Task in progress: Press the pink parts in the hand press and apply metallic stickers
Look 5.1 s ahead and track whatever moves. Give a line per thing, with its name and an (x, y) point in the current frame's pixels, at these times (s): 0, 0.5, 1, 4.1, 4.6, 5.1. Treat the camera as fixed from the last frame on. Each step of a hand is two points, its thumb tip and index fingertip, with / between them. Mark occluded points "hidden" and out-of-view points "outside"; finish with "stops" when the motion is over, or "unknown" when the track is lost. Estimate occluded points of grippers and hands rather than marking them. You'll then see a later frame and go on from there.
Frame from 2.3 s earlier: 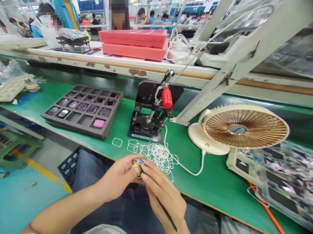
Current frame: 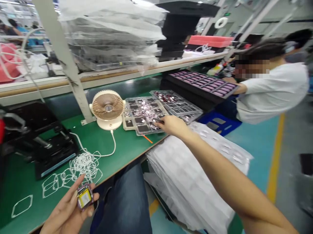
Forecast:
pink smartwatch case with yellow battery: (85, 196) (51, 194) outside hidden hidden outside
black tweezers: (159, 122) (137, 137) (89, 170) hidden hidden (78, 204)
left hand: (78, 190)/(81, 174) (37, 192)/(50, 180) outside unknown

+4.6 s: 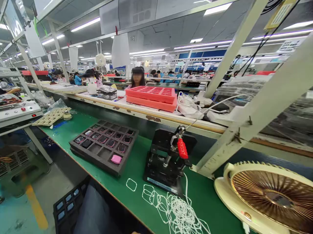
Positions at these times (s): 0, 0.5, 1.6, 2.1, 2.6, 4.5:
pink smartwatch case with yellow battery: hidden (151, 233) (152, 224) (156, 232) (157, 215) hidden
pink watch back cover: hidden outside (153, 223) (158, 232) (158, 215) hidden
black tweezers: hidden outside outside outside hidden (120, 156)

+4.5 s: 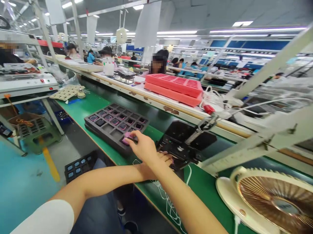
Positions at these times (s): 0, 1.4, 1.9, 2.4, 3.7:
black tweezers: (134, 140) (207, 172) (211, 209) outside outside
red-handled press lever: (209, 109) (203, 142) stops
closed pink smartwatch body: (128, 135) (118, 133) stops
black smartwatch case with yellow battery: (100, 122) (101, 121) (116, 141) (140, 174) (158, 199)
left hand: (171, 166)/(172, 160) (102, 125)/(105, 123) (107, 117)/(106, 115) (148, 172)/(149, 166) (166, 196)/(168, 192)
right hand: (128, 140)/(130, 136) (195, 151)/(203, 138) unknown

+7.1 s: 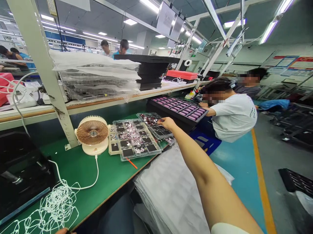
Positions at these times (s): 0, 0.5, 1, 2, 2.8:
black tweezers: hidden hidden (147, 140) outside outside
black watch back cover: hidden (161, 121) (136, 144) outside outside
right hand: (157, 122)/(160, 123) (157, 121)/(160, 122) (135, 142)/(135, 141) outside outside

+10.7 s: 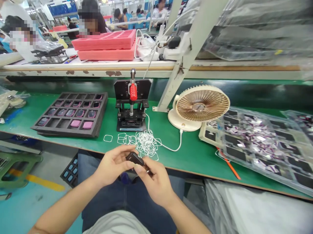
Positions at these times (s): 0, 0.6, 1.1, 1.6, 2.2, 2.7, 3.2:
black tweezers: (148, 171) (143, 182) (151, 160) (144, 168) (137, 163) hidden hidden
red-handled press lever: (134, 92) (134, 92) (134, 92) (134, 92) (134, 92) (135, 87) (131, 56)
black smartwatch case with yellow battery: (134, 159) (136, 163) (136, 161) (131, 162) (125, 158) (130, 129) (114, 134)
black watch back cover: (135, 158) (137, 161) (136, 160) (131, 161) (126, 157) (130, 128) (114, 134)
left hand: (135, 164)/(135, 148) (134, 163)/(134, 154) (135, 166)/(139, 155) (127, 159)/(133, 158) (120, 155)/(127, 152) (128, 130)/(131, 130) (113, 133)/(116, 130)
right hand: (135, 165)/(146, 176) (137, 168)/(143, 179) (141, 152)/(144, 166) (135, 155)/(136, 169) (127, 152)/(132, 169) (128, 97)/(122, 89) (135, 111)/(132, 113)

